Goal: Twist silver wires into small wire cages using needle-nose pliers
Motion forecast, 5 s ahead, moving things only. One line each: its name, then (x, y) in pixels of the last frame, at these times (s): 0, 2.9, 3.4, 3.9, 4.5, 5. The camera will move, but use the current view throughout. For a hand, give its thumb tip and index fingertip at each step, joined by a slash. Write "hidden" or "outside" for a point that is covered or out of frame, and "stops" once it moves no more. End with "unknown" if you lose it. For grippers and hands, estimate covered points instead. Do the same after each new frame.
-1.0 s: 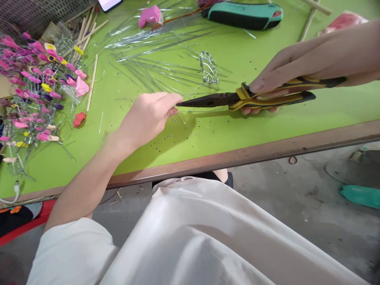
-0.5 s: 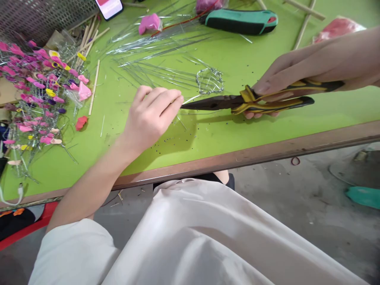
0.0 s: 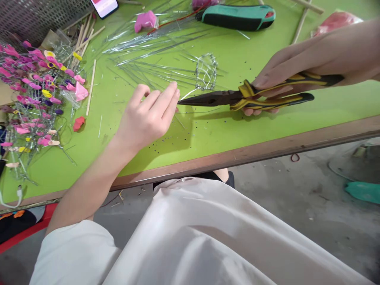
yellow and black needle-nose pliers: (247, 97) hidden hidden hidden (268, 58) (268, 58)
silver wire cage with stem: (206, 73) (226, 91) (209, 95) (203, 86) (194, 94) (192, 93)
left hand: (175, 106)/(182, 99) (174, 113)/(160, 108) (163, 103)/(155, 104) (156, 94)/(162, 105) (159, 103)/(161, 105) (163, 92)/(164, 102)

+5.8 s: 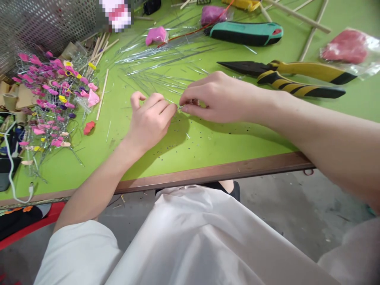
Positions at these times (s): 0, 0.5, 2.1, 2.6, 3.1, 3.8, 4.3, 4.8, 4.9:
silver wire cage with stem: (196, 102) (194, 72) (161, 46) (152, 60) (156, 62) (159, 20) (165, 18) (169, 16) (168, 17)
left hand: (172, 108)/(172, 115) (165, 100)/(171, 105) (168, 109)/(170, 95) (169, 100)/(170, 104) (168, 102)/(170, 102) (182, 115)/(177, 110) (175, 113)/(179, 111) stops
right hand: (183, 107)/(182, 114) (194, 81)/(180, 63) unknown

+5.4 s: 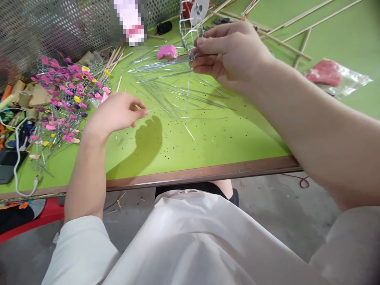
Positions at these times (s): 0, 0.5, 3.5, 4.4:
silver wire cage with stem: (191, 33) (151, 43) (96, 86) (95, 86)
left hand: (147, 112)/(145, 115) (175, 111)/(171, 109) (123, 120)/(123, 118) (122, 121)/(123, 118)
right hand: (195, 48)/(201, 44) (158, 59)/(164, 58) (126, 77)/(127, 75) (125, 77)/(124, 72)

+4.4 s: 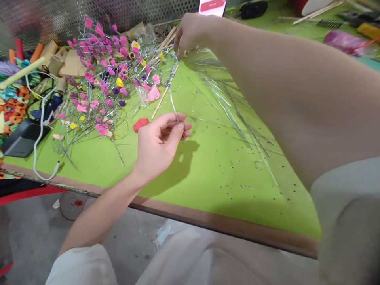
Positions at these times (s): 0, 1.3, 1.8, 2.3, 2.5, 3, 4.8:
silver wire cage with stem: (169, 65) (165, 62) (165, 60) (168, 60) (168, 63) (214, 62) (237, 76)
left hand: (185, 125)/(187, 121) (184, 122)/(186, 119) (185, 123)/(187, 119) (182, 124)/(186, 120) (184, 123)/(184, 119) (227, 115)/(234, 111) (252, 138)/(253, 110)
right hand: (177, 59)/(177, 51) (167, 69)/(170, 59) (157, 54)/(157, 43) (163, 44)/(167, 40) (178, 46)/(175, 45) (279, 113)/(267, 117) unknown

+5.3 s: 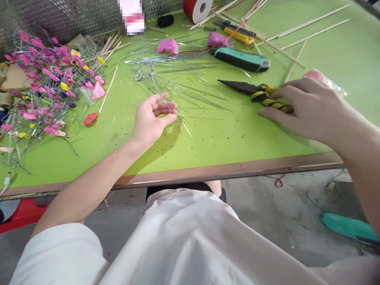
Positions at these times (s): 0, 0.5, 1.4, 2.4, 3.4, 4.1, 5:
yellow and black needle-nose pliers: (264, 95) (273, 90) hidden hidden (223, 122) (224, 123) (237, 107)
silver wire cage with stem: (145, 73) (133, 68) (132, 71) (103, 55) (140, 77) stops
left hand: (174, 117)/(169, 97) (170, 112)/(162, 92) (170, 114)/(161, 93) (161, 91)/(147, 72) (167, 117)/(162, 96) (168, 117)/(164, 98) (168, 117)/(165, 98)
right hand: (259, 111)/(272, 107) (283, 87)/(278, 104) (262, 107)/(290, 93) unknown

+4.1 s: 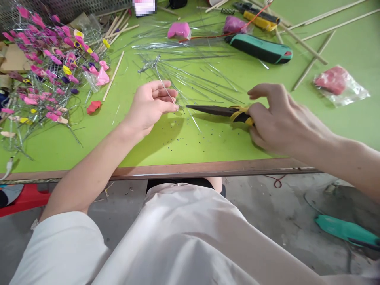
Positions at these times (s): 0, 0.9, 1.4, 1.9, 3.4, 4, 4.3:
yellow and black needle-nose pliers: (240, 115) (258, 94) (243, 106) (226, 118) (220, 122) (221, 124) (228, 120)
silver wire cage with stem: (150, 65) (148, 63) (99, 19) (92, 8) (128, 51) (131, 58) (131, 59)
left hand: (175, 109)/(172, 87) (175, 108)/(173, 87) (173, 87)/(155, 51) (177, 81)/(157, 38) (171, 96)/(164, 67) (174, 99)/(164, 73) (178, 97)/(166, 74)
right hand: (254, 121)/(250, 122) (264, 115)/(257, 111) unknown

